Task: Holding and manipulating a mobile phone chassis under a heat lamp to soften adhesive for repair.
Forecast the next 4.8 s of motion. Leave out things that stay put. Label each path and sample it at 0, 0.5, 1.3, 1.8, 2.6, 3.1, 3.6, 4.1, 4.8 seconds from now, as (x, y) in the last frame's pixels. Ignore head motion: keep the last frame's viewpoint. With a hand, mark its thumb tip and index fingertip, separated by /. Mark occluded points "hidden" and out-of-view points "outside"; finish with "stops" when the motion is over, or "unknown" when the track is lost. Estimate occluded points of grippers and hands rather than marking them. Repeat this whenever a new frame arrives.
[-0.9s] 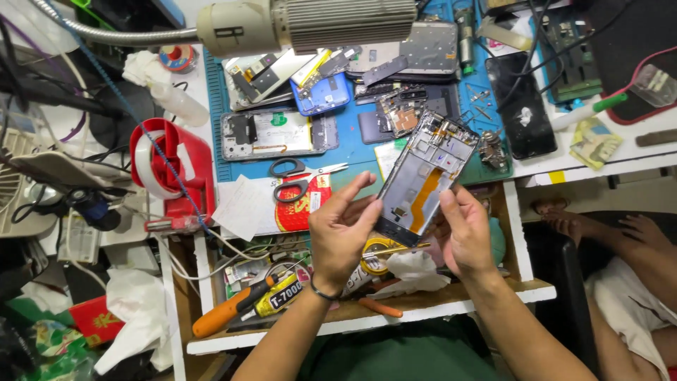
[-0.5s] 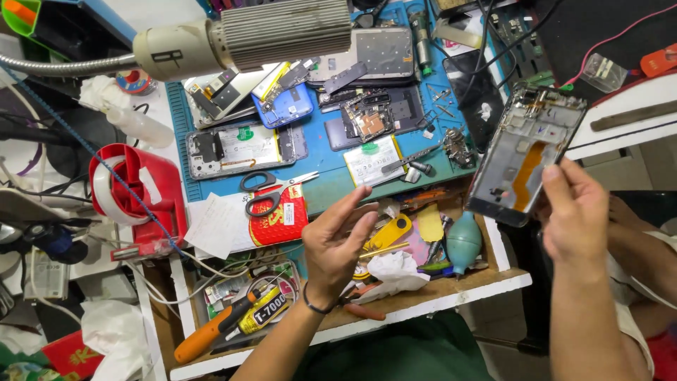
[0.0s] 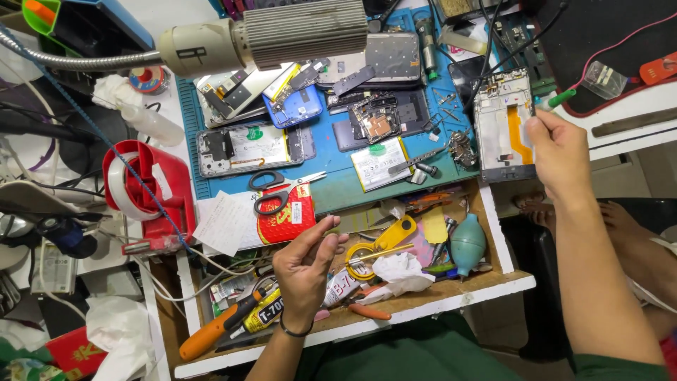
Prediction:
small white bottle with green nozzle: (550, 102) (550, 102) (550, 145) (607, 12) hidden hidden hidden hidden hidden
left hand: (334, 240)/(331, 220) (327, 238)/(326, 216) (341, 240)/(340, 217) (333, 249)/(330, 224) (348, 224)/(344, 208) (343, 226)/(327, 181) (340, 198)/(331, 172) (348, 199)/(350, 199) (345, 202)/(351, 207)
right hand: (531, 120)/(528, 106) (517, 118)/(528, 93) (539, 154)/(553, 133) (611, 28)/(611, 6) (392, 192)/(384, 181) (350, 219)/(340, 212) (356, 188)/(352, 186) (351, 200)/(345, 182) (358, 205)/(352, 194)

